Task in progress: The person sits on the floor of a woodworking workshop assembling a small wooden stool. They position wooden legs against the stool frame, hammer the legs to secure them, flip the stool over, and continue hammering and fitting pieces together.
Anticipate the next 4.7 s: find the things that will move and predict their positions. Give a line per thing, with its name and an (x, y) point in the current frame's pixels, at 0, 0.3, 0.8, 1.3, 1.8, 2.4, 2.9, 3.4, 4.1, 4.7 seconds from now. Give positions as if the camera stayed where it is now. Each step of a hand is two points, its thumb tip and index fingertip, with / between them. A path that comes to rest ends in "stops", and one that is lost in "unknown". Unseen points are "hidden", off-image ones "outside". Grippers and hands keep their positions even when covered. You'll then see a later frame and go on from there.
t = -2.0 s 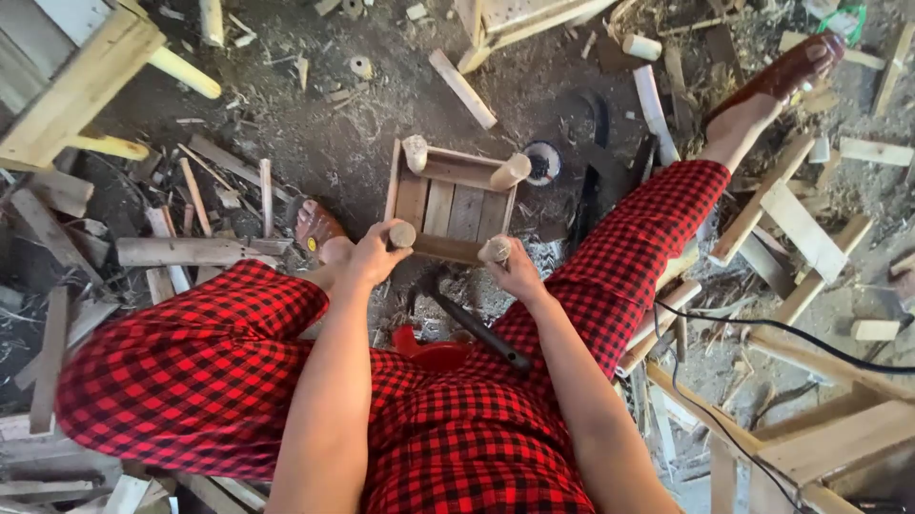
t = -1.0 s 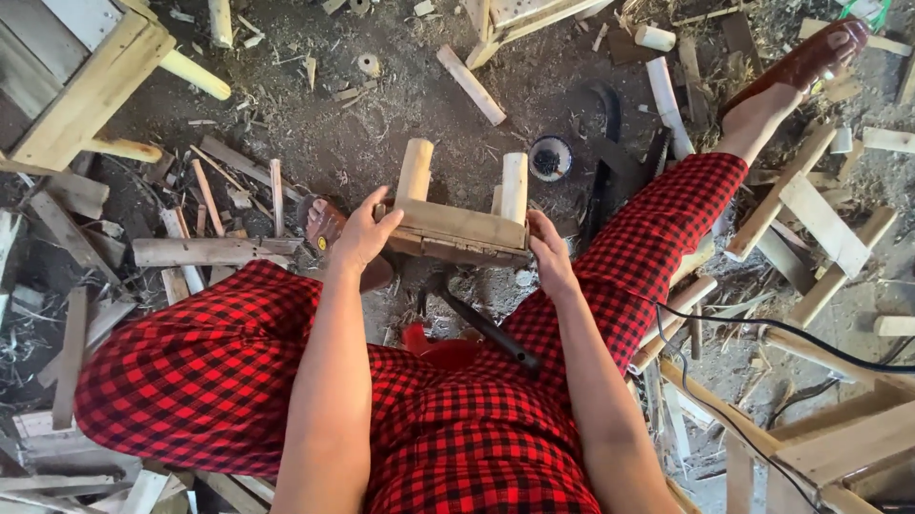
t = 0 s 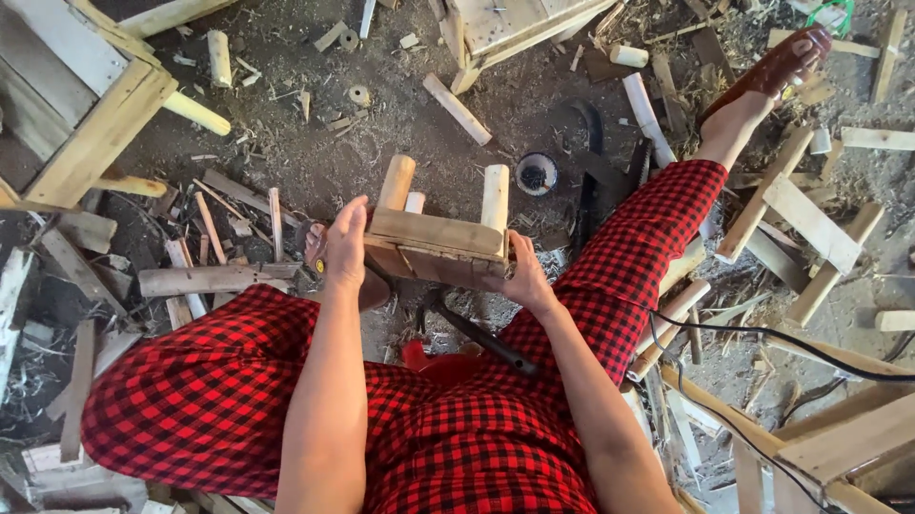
small wooden stool: (439, 237) (452, 229) (437, 245) (436, 246) (436, 259) (433, 248) (432, 231) (434, 237) (426, 218) (425, 203)
left hand: (364, 208)/(369, 198) (377, 208)/(348, 183) (395, 218)/(383, 211) (410, 210)/(384, 206) (410, 188)/(394, 171) (383, 220)/(378, 213) (331, 203)/(364, 188) (381, 207)/(366, 179) (349, 176)/(337, 162) (444, 191)/(433, 161)
right hand: (479, 282)/(504, 231) (440, 272)/(470, 220) (490, 222)/(496, 198) (487, 191)/(499, 178) (479, 216)/(487, 200) (494, 263)/(491, 232) (481, 282)/(494, 226) (494, 200)/(502, 174) (573, 222)/(575, 208) (544, 170)/(539, 161)

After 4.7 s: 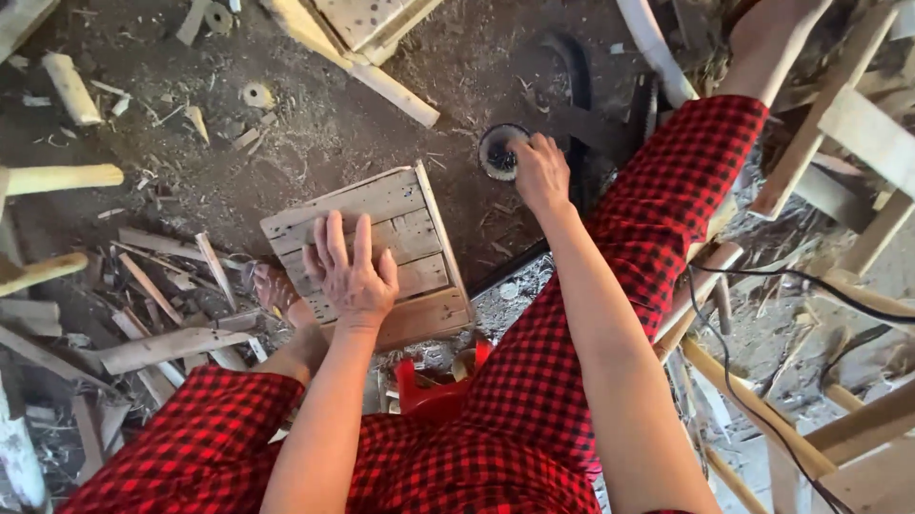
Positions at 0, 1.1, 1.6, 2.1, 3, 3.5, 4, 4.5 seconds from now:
small wooden stool: (372, 260) (393, 283) stops
claw hammer with black handle: (508, 267) (508, 267) (508, 267) (495, 309) (447, 477) (411, 423) (438, 371) (437, 361)
left hand: (388, 247)/(364, 216) (474, 329)/(482, 314) (373, 371)/(374, 366) (341, 352)/(337, 346) (297, 281)/(295, 273) (307, 265)/(303, 263) (271, 251)/(281, 250) (275, 244)/(290, 246)
right hand: (520, 158)/(512, 146) (491, 307)/(483, 272) (504, 278)/(502, 275) (505, 344)/(499, 323) (459, 416)/(446, 377) (422, 376)/(420, 354) (447, 334)/(446, 322) (447, 327)/(449, 316)

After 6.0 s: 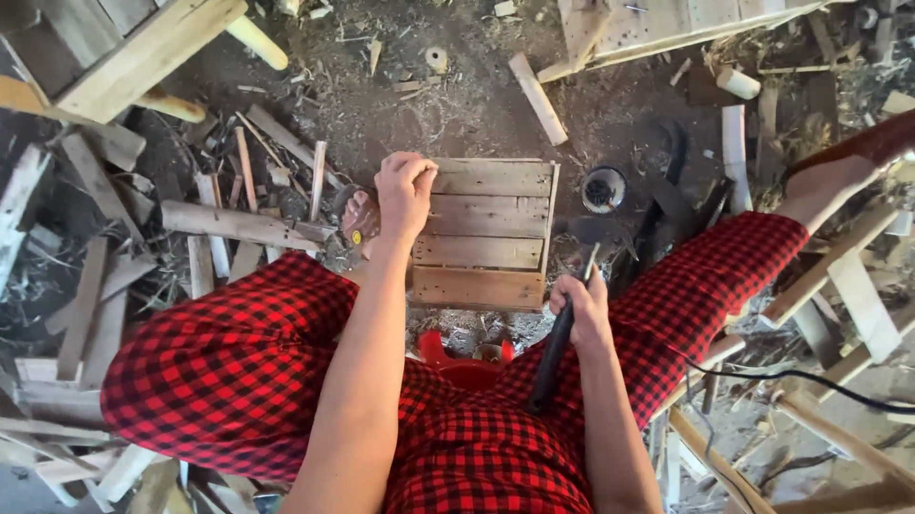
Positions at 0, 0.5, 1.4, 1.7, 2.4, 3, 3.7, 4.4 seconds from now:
claw hammer with black handle: (565, 321) (530, 276) (485, 234) (486, 229) (481, 222) (538, 278) (516, 230) (512, 246)
left hand: (435, 170)/(433, 170) (438, 179)/(433, 180) (444, 186)/(439, 190) (446, 184)/(439, 188) (437, 185)/(421, 164) (419, 185)/(419, 163) (438, 186)/(417, 152) (447, 187)/(446, 178)
right hand: (563, 281)/(572, 261) (510, 268)/(521, 242) (470, 236)/(479, 191) (469, 232)/(478, 192) (471, 234)/(479, 197) (523, 265)/(555, 230) (497, 224)/(527, 179) (497, 235)/(524, 194)

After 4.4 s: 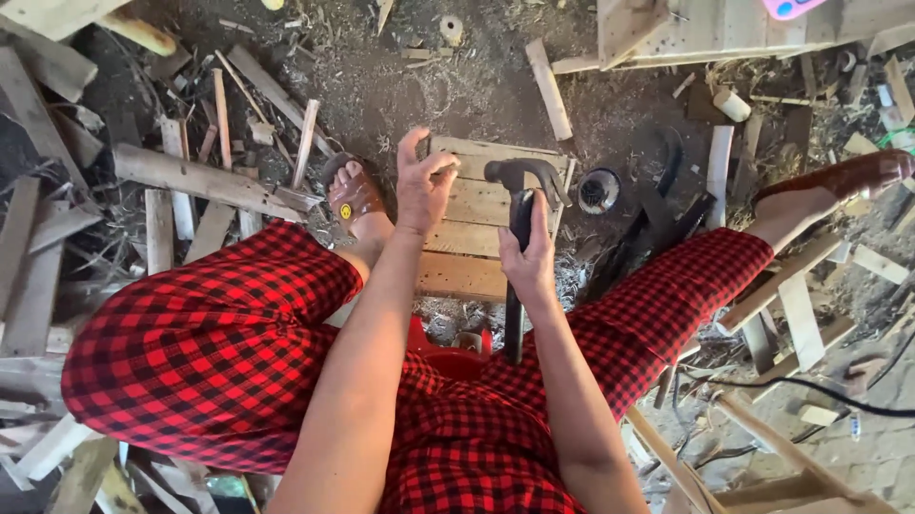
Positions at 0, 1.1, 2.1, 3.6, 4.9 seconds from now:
claw hammer with black handle: (520, 240) (516, 208) (532, 224) (535, 230) (582, 356)
left hand: (456, 170)/(458, 160) (435, 179)/(425, 136) (434, 179)/(426, 138) (430, 178)/(426, 138) (439, 149)/(417, 130)
right hand: (508, 227)/(539, 189) (493, 211)/(521, 175) (505, 231)/(551, 192) (505, 239)/(517, 220) (587, 328)/(612, 305)

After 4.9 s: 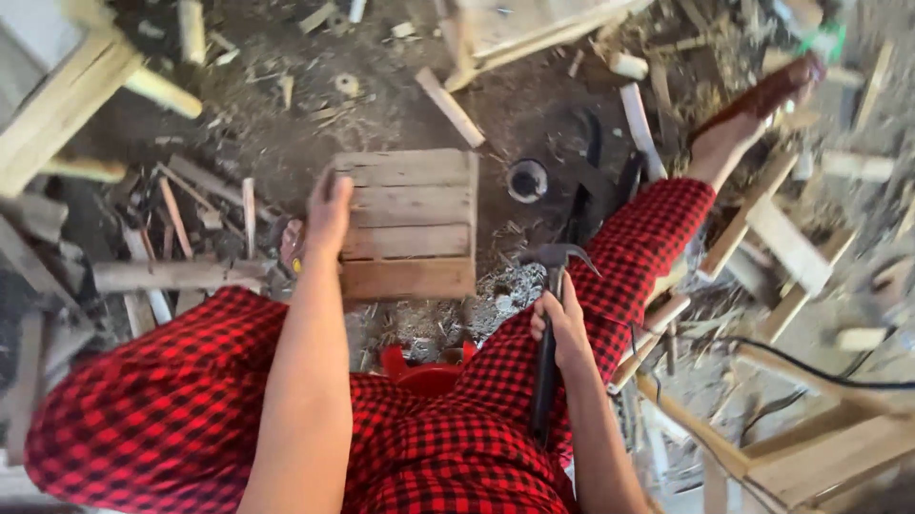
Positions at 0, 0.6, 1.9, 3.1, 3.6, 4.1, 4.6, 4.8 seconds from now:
claw hammer with black handle: (550, 321) (514, 344) (524, 337) (552, 309) (552, 306) (550, 298) (553, 269) (553, 255)
metal nail: hidden hidden hidden (489, 155) (483, 156) (470, 162) (475, 170) (481, 168)
left hand: (351, 174)/(334, 165) (524, 172)/(531, 167) outside (485, 138)/(482, 145) (481, 168)/(477, 166) (480, 174)/(475, 170) (484, 173)/(476, 171) (486, 170)/(478, 170)
right hand: (544, 293)/(566, 265) (481, 295)/(493, 268) (495, 292)/(503, 264) (527, 276)/(536, 254) (529, 271)/(538, 248) (526, 267)/(535, 241) (524, 247)/(551, 210) (519, 237)/(546, 197)

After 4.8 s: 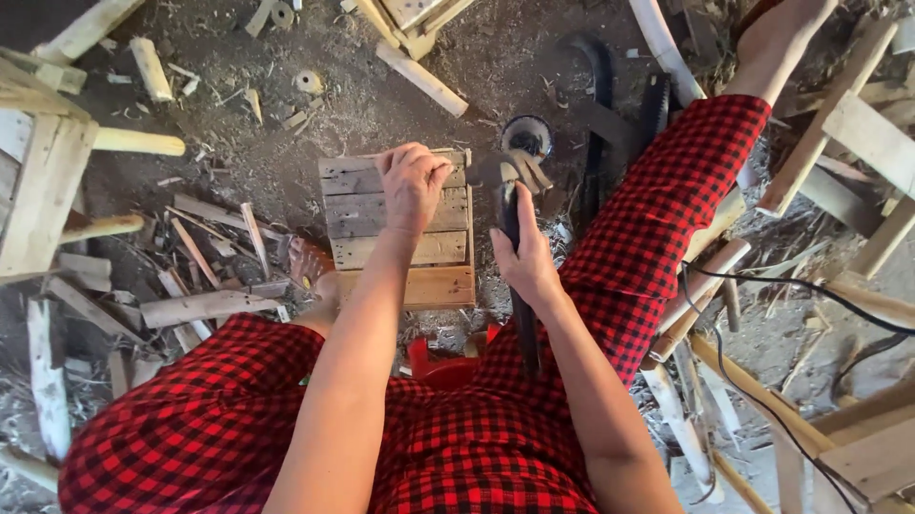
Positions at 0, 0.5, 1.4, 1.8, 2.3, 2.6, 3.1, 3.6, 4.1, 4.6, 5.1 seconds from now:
claw hammer with black handle: (519, 254) (478, 222) (514, 242) (519, 243) (517, 243) (522, 246) (526, 279) (481, 310) (481, 310) (489, 303) (517, 303)
left hand: (455, 163)/(446, 166) (456, 167)/(445, 171) (442, 158)/(437, 132) (446, 164)/(447, 152) (453, 162)/(452, 159) (452, 171)/(454, 163) (397, 185)/(398, 180) (342, 217)/(346, 212) (396, 181)/(395, 176) (452, 167)/(451, 162) (462, 163)/(461, 158)
right hand: (491, 235)/(515, 183) (476, 220)/(486, 170) (502, 229)/(528, 180) (500, 227)/(528, 179) (495, 229)/(523, 180) (503, 226)/(531, 179) (504, 250)/(526, 219) (465, 172)/(449, 173) (466, 180)/(459, 162) (480, 246)/(494, 228) (502, 264)/(507, 255)

